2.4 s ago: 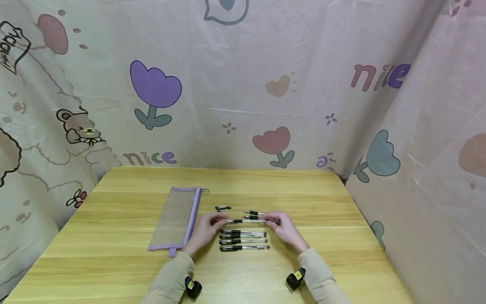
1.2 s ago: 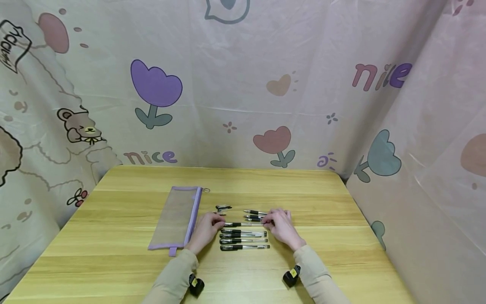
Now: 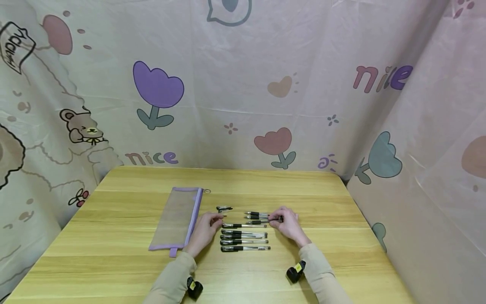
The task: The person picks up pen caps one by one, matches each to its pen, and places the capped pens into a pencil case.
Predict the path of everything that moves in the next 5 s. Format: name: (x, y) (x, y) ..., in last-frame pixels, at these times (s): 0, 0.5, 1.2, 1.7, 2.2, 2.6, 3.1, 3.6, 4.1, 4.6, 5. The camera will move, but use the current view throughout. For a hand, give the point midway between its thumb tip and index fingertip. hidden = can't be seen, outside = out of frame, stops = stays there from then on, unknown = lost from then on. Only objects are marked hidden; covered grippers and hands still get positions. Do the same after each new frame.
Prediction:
left hand: (218, 222) (217, 222) (217, 222) (214, 220) (214, 218) (214, 218) (214, 219) (214, 220) (216, 214) (223, 211) (225, 213)

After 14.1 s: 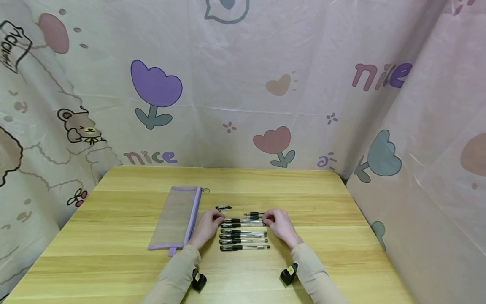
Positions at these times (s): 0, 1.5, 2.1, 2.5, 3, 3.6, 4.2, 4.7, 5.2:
left hand: (218, 219) (210, 214) (210, 215) (211, 215) (216, 209) (220, 207) (220, 210) stops
right hand: (259, 223) (264, 218) (264, 218) (264, 217) stops

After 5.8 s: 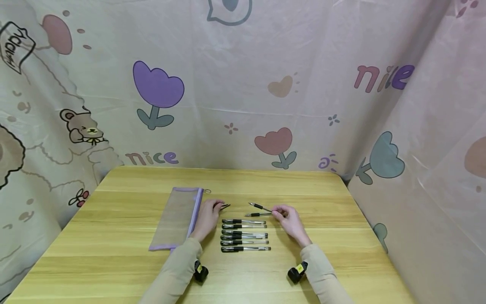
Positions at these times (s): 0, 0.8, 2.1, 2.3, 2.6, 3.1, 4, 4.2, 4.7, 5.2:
black gel pen: (267, 210) (264, 205) (259, 206) (258, 206) (257, 207) (256, 208) (255, 211) stops
clear pen cap with black clip: (224, 208) (232, 207) (237, 208) (237, 208) (237, 209) (237, 210) (235, 212) stops
left hand: (217, 205) (226, 207) (231, 209) (232, 209) (233, 210) (233, 211) (231, 215) stops
right hand: (268, 214) (267, 206) (262, 207) (261, 208) (260, 208) (258, 210) (256, 214) stops

